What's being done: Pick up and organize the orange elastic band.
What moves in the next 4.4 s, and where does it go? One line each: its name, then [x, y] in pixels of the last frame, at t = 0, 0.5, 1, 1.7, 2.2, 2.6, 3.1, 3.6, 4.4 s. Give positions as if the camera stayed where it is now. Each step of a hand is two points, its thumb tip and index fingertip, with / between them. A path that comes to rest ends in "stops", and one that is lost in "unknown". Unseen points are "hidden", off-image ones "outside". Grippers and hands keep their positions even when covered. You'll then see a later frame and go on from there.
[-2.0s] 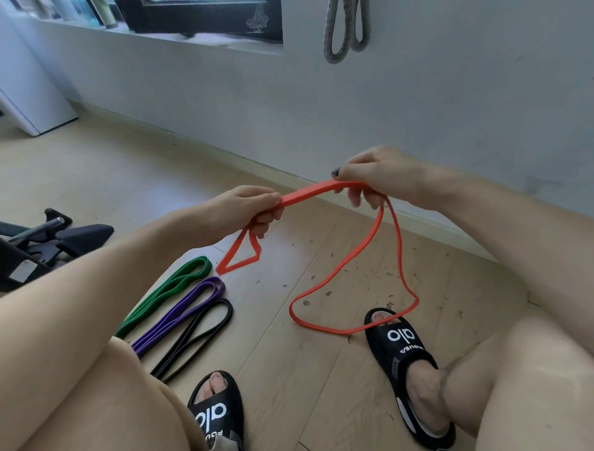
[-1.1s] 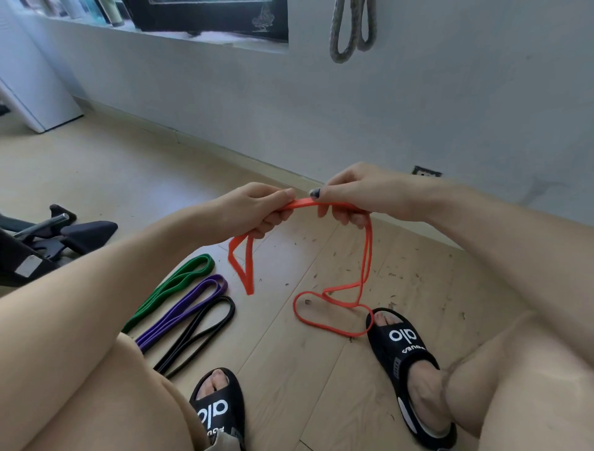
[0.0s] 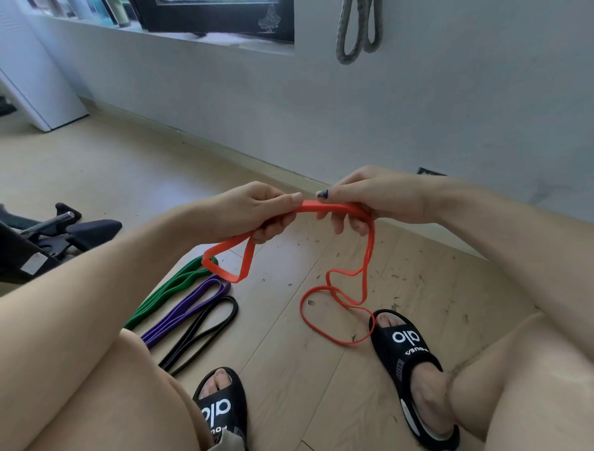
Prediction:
orange elastic band: [329, 206] [340, 204] [329, 200] [317, 211] [308, 214] [344, 218] [332, 200] [345, 198] [380, 236]
left hand: [305, 195]/[288, 226] [304, 212]/[282, 232] [291, 207]/[283, 235] [298, 205]/[284, 232] [299, 209]/[287, 240] [306, 212]/[298, 245] [259, 221]/[276, 226] [256, 223]/[272, 224] [289, 235]/[298, 207]
right hand: [318, 199]/[321, 222] [325, 197]/[332, 219] [339, 196]/[347, 213] [322, 202]/[335, 225] [317, 209]/[331, 229] [309, 216]/[314, 233] [340, 200]/[347, 214] [356, 197]/[359, 209] [322, 216]/[328, 230]

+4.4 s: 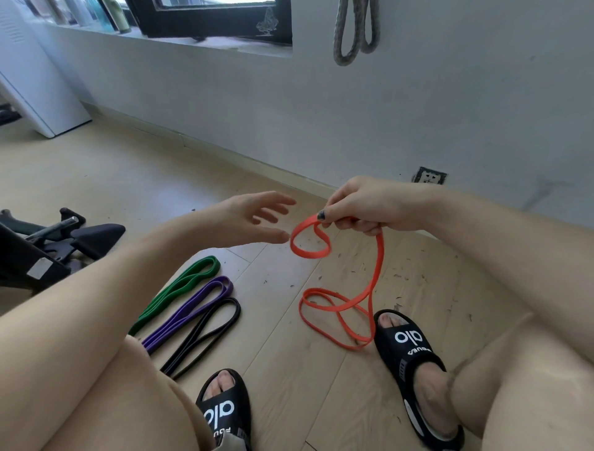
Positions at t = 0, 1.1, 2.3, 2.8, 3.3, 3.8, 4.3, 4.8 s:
orange elastic band: [379, 237] [315, 213] [305, 189] [296, 190] [299, 181] [298, 191] [302, 188] [297, 188]
left hand: [289, 237]/[297, 209] [269, 244]/[275, 233] [281, 240]/[284, 227] [295, 204]/[298, 193] [258, 178]/[259, 178] [266, 238]/[272, 233] [300, 209]/[304, 209] [269, 204]/[269, 214]
right hand: [321, 217]/[327, 231] [320, 219]/[313, 220] [310, 190]/[304, 181] [299, 187]/[292, 175] [335, 203]/[323, 186] [309, 195]/[306, 177] [305, 199]/[301, 175] [326, 206]/[319, 199]

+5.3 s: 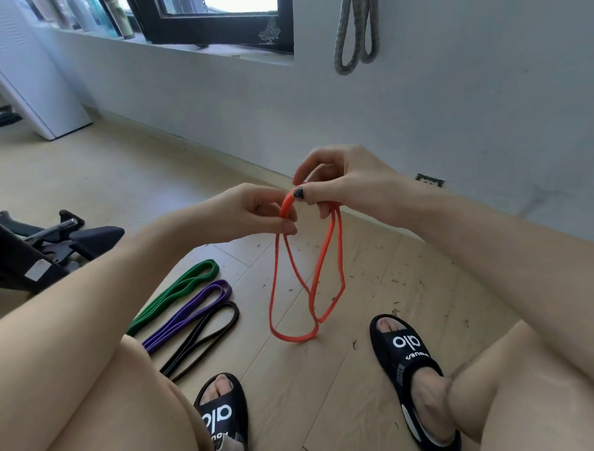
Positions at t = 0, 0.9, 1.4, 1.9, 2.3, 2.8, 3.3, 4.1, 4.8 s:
orange elastic band: [291, 196] [299, 198] [293, 191] [296, 183] [309, 206] [303, 203] [294, 197] [291, 230] [306, 212]
left hand: [300, 227]/[297, 221] [298, 203]/[303, 203] [304, 228]/[305, 218] [326, 229]/[337, 217] [338, 222]/[337, 222] [315, 212]/[316, 211] [306, 207]/[309, 205] [315, 216]/[313, 221] [308, 228]/[306, 205]
right hand: [301, 193]/[298, 185] [295, 185]/[301, 208] [293, 180]/[300, 198] [303, 161]/[307, 176] [305, 136]/[314, 156] [347, 139]/[355, 152] [342, 162]/[340, 167] [317, 157]/[307, 157] [296, 182]/[300, 185]

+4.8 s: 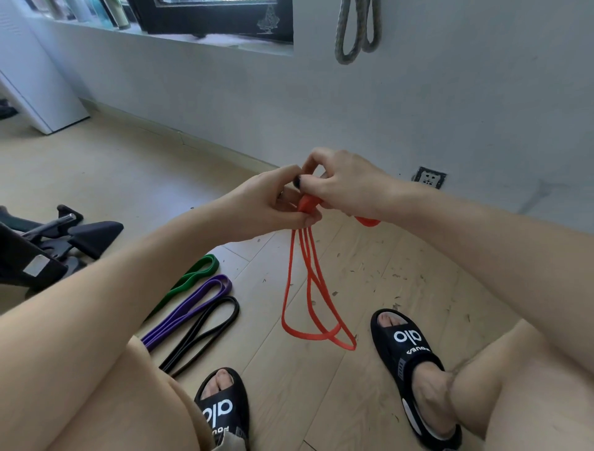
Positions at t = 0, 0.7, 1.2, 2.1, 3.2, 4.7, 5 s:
orange elastic band: [306, 206] [298, 199] [301, 200] [310, 195] [310, 185] [317, 178] [321, 180]
left hand: [309, 222]/[306, 199] [299, 208]/[305, 196] [308, 221]/[305, 217] [319, 220]/[321, 217] [312, 214]/[320, 218] [329, 211]/[327, 211] [321, 201]/[323, 202]
right hand: [296, 175]/[300, 178] [298, 167]/[307, 174] [301, 170]/[308, 180] [307, 157]/[317, 171] [312, 154]/[324, 168] [320, 145]/[330, 157] [336, 143]/[348, 156]

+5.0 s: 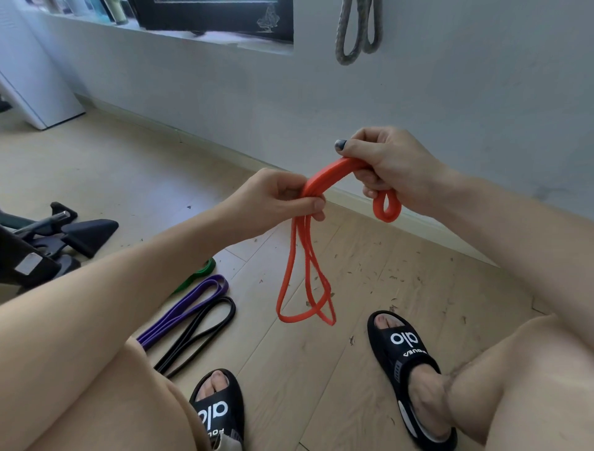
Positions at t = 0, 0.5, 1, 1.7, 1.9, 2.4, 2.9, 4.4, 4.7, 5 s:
orange elastic band: [321, 181] [320, 199] [307, 205] [309, 202] [314, 193] [318, 199] [311, 199] [308, 209] stops
left hand: [320, 203]/[323, 203] [316, 213]/[317, 212] [311, 215]/[316, 220] [305, 229]/[316, 219] [311, 220]/[316, 214] [312, 213]/[312, 216] [305, 232]/[312, 210] [297, 226]/[311, 221] [297, 228]/[300, 226] [311, 233]/[309, 226]
right hand: [337, 145]/[348, 158] [338, 181]/[348, 203] [294, 168]/[299, 204] [303, 170]/[312, 171] [312, 162]/[322, 166] [320, 172]/[325, 212] [307, 173]/[330, 199] [312, 195]/[338, 214] [311, 195]/[336, 214] [309, 191]/[332, 210]

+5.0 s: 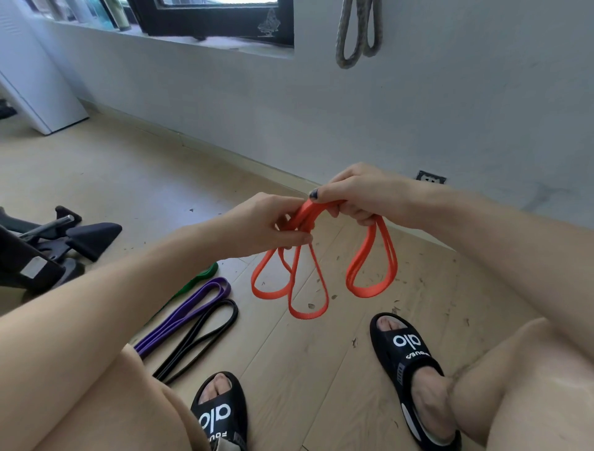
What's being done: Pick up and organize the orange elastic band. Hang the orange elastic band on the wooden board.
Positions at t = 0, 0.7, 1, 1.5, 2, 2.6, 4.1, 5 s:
orange elastic band: [310, 209] [313, 207] [313, 208] [316, 203] [317, 203] [312, 195] outside hidden
left hand: [312, 236]/[311, 229] [316, 235]/[310, 235] [318, 238]/[311, 238] [315, 229]/[310, 228] [300, 221]/[302, 219] [289, 206]/[293, 209] outside outside
right hand: [310, 194]/[333, 213] [312, 191]/[337, 210] [313, 191]/[336, 210] [324, 187]/[348, 204] [334, 188]/[355, 209] [328, 184]/[353, 211] outside unknown

